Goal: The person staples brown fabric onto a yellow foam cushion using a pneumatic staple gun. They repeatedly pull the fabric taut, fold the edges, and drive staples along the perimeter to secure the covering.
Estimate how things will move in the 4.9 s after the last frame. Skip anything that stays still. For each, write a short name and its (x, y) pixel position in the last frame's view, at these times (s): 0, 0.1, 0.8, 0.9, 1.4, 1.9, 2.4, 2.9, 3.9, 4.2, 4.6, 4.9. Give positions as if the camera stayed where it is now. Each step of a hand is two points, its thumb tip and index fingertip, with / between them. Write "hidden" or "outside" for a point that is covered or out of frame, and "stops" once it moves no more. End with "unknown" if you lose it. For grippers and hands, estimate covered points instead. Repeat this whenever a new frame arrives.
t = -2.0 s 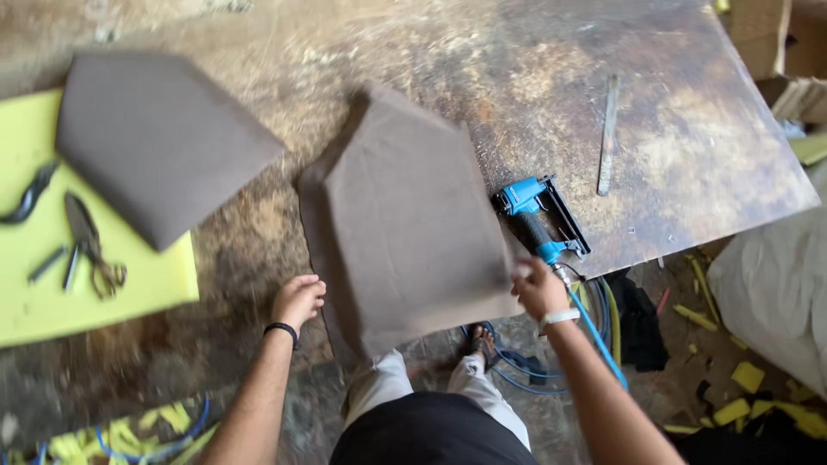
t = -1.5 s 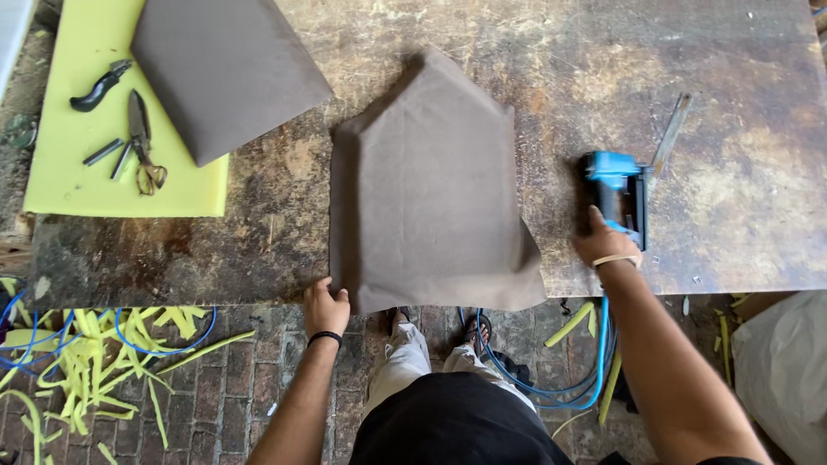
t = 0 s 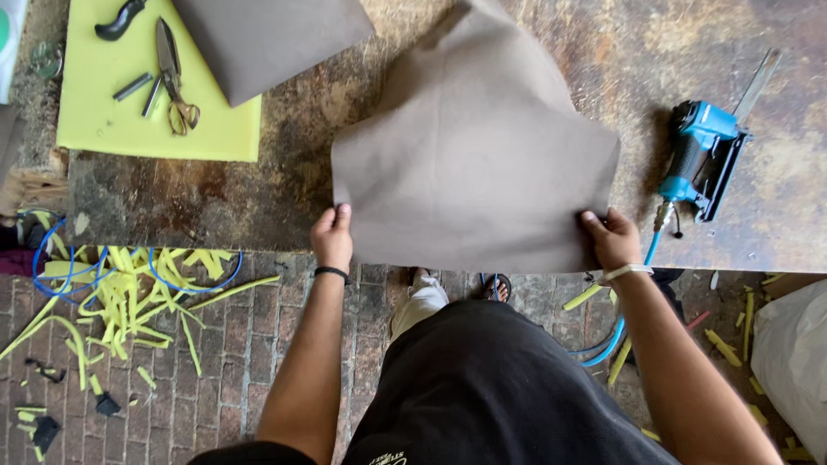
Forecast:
loose brown fabric sheet: (472, 161) (467, 157) (466, 149) (468, 160) (474, 154) (472, 145) (465, 116) (460, 123) (463, 153) (472, 157) (472, 156) (465, 167)
left hand: (346, 209)/(351, 218) (356, 219)/(356, 231) (355, 229)/(348, 231) (358, 227)/(350, 229) (366, 99)/(366, 101) (358, 78)/(352, 70) (503, 84)/(505, 45) (469, 27)/outside (441, 235)/(431, 204) (422, 260)/(413, 228) (389, 258)/(376, 231) (413, 252)/(397, 223)
right hand: (585, 215)/(582, 216) (569, 226)/(569, 231) (575, 231)/(576, 225) (577, 224)/(577, 213) (578, 99)/(586, 88) (576, 83)/(595, 62) (583, 59)/(610, 35) (460, 87)/(476, 51) (472, 246)/(466, 211) (500, 267)/(482, 237) (512, 266)/(493, 240) (512, 264)/(506, 226)

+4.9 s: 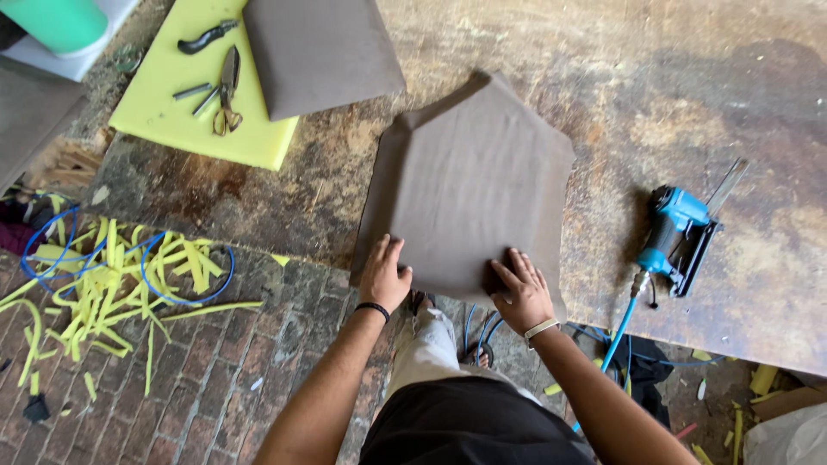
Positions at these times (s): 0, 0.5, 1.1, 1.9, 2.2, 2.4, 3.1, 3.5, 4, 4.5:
blue pneumatic staple gun: (673, 235) (673, 235) (673, 235) (673, 235) (673, 235) (673, 235) (673, 235) (680, 229) (680, 181) (682, 32)
loose brown fabric sheet: (468, 200) (473, 202) (517, 132) outside (519, 45) (537, 48) (500, 59) (502, 57) (488, 71) (484, 86)
board with yellow foam padding: hidden hidden hidden (533, 43) (539, 96) (551, 97) (551, 93) (559, 81) (553, 88) (523, 113)
left hand: (408, 268)/(399, 239) (414, 213)/(379, 203) (424, 112)/(420, 134) outside outside outside outside outside outside (571, 8)/outside
right hand: (496, 296)/(495, 259) (522, 237)/(558, 227) (563, 177)/(577, 164) (498, 141)/(505, 110) outside outside outside/(555, 21) (629, 245)/(663, 229) (654, 188)/(661, 191) (634, 83)/(634, 87)

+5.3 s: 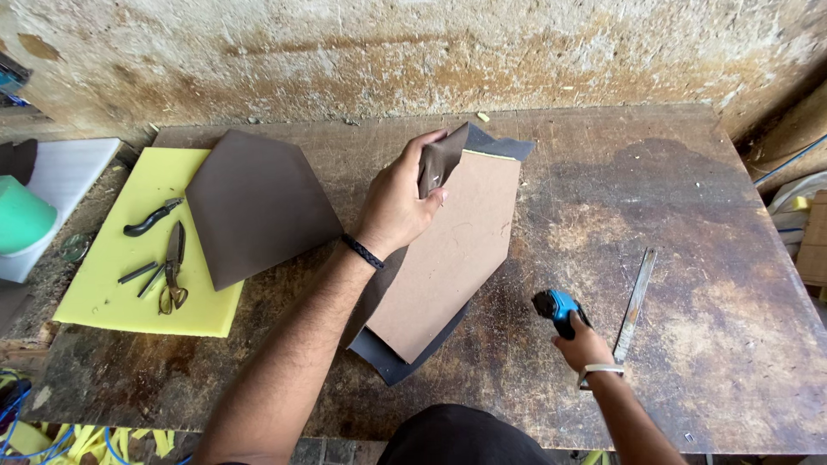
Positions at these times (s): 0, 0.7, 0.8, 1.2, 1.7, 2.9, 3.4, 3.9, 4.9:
blue pneumatic staple gun: (562, 316) (566, 353) stops
loose brown fabric sheet: (388, 265) (537, 261) (572, 257) (458, 321) (454, 349) (395, 250) (398, 167) (329, 184) (294, 202)
board with yellow foam padding: (450, 252) hidden hidden hidden hidden (414, 302) (423, 257) (380, 269) (359, 282)
left hand: (449, 190)/(439, 130) (532, 282)/(555, 209) (556, 307)/(596, 237) (424, 396)/(497, 379) (388, 436)/(420, 404) (428, 217)/(421, 187) (307, 269)/(327, 213) (253, 299)/(233, 249) (147, 243)/(167, 241)
right hand: (551, 338)/(571, 309) (592, 261)/(535, 265) (619, 264)/(565, 259) (604, 287)/(551, 314) (522, 294)/(506, 299) (408, 351)/(406, 328) (543, 251)/(510, 213) (506, 211)/(477, 144) (477, 190)/(488, 176)

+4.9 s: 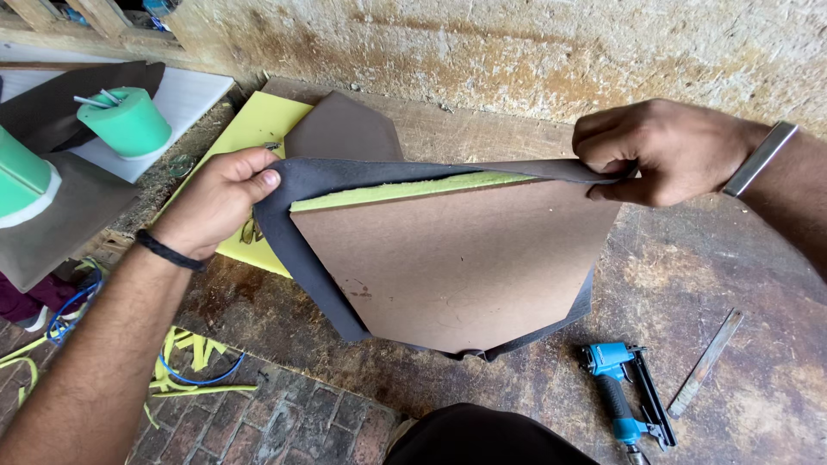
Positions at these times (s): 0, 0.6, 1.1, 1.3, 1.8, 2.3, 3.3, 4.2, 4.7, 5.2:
blue pneumatic staple gun: (622, 391) (622, 391) (622, 391) (622, 391) (622, 391) (622, 391) (616, 304) (607, 317) (607, 335) (608, 357)
loose brown fabric sheet: (413, 172) (446, 211) (446, 266) (467, 307) (469, 272) (471, 247) (454, 215) (455, 216) (475, 210) (439, 201)
board with yellow foam padding: (452, 261) (466, 280) (454, 324) (482, 351) (480, 331) (464, 315) (453, 296) (458, 294) (514, 267) (496, 246)
left hand: (278, 178)/(291, 180) (320, 267)/(330, 238) (288, 345)/(283, 326) (439, 213)/(463, 193) (541, 206)/(553, 166) (542, 180)/(556, 158) (540, 187)/(558, 122) (559, 178)/(561, 130) (521, 201)/(554, 158) (553, 67)/(558, 114)
right hand: (591, 201)/(610, 190) (629, 232)/(605, 208) (633, 217)/(608, 218) (612, 203)/(595, 220) (563, 160)/(550, 195) (585, 180)/(563, 201) (601, 325)/(610, 312) (597, 344)/(611, 317) (530, 313)/(553, 230) (467, 175)/(538, 114)

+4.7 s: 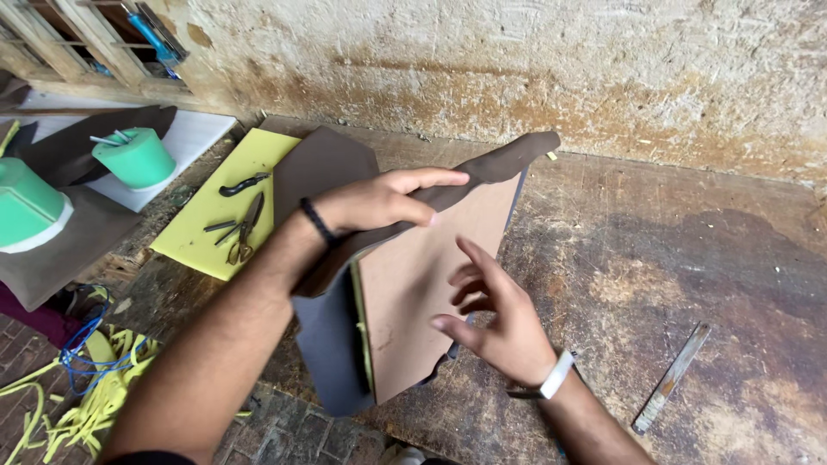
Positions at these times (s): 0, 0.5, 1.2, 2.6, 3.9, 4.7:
blue pneumatic staple gun: (555, 355) (551, 377) (551, 377) (551, 377) (543, 279) (556, 325)
loose brown fabric sheet: (388, 230) (361, 223) (374, 232) (437, 186) (474, 191) (444, 197)
board with yellow foam padding: (426, 284) (413, 264) (413, 276) (438, 257) (444, 283) (450, 279)
left hand: (428, 221)/(463, 180) (454, 99)/(476, 140) (436, 160)/(465, 193) (419, 158)/(449, 172) (452, 213)/(467, 172) (427, 258)/(427, 224)
right hand: (441, 329)/(464, 248) (378, 198)/(439, 141) (419, 208)/(473, 179) (431, 203)/(421, 224) (528, 306)/(544, 275) (542, 349)/(560, 342)

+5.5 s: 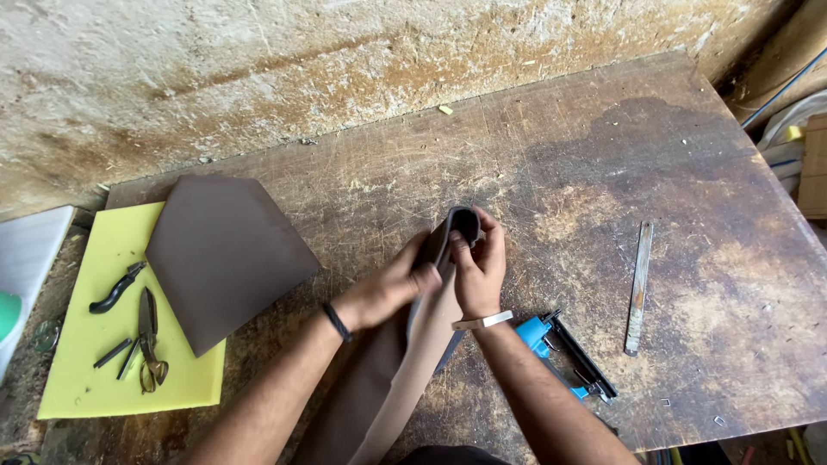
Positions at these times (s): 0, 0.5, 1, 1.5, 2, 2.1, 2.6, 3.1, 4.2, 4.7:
blue pneumatic staple gun: (562, 355) (562, 355) (545, 345) (521, 287) (515, 260) (524, 280) (532, 349) (532, 349) (455, 392) (353, 449)
loose brown fabric sheet: (381, 355) (369, 298) (376, 320) (382, 329) (387, 343) (380, 345) (386, 308) (363, 300) (364, 306) (361, 296)
board with yellow foam padding: (420, 355) (399, 343) (413, 333) (411, 350) (411, 362) (404, 370) (399, 354) (386, 344) (367, 385) (362, 371)
left hand: (432, 284)/(433, 236) (424, 213)/(440, 211) (441, 236)/(447, 201) (446, 236)/(438, 215) (442, 256)/(443, 212) (452, 260)/(441, 209) (339, 339)/(356, 313) (324, 323)/(353, 318) (322, 416)/(316, 343) (319, 413)/(313, 336)
right hand: (456, 235)/(472, 212) (418, 240)/(425, 243) (505, 357)/(529, 330) (513, 308)/(515, 287) (510, 281)/(508, 264) (514, 295)/(520, 291) (423, 380)/(416, 363) (314, 391)/(322, 412) (451, 399)/(465, 387) (368, 462)/(384, 442)

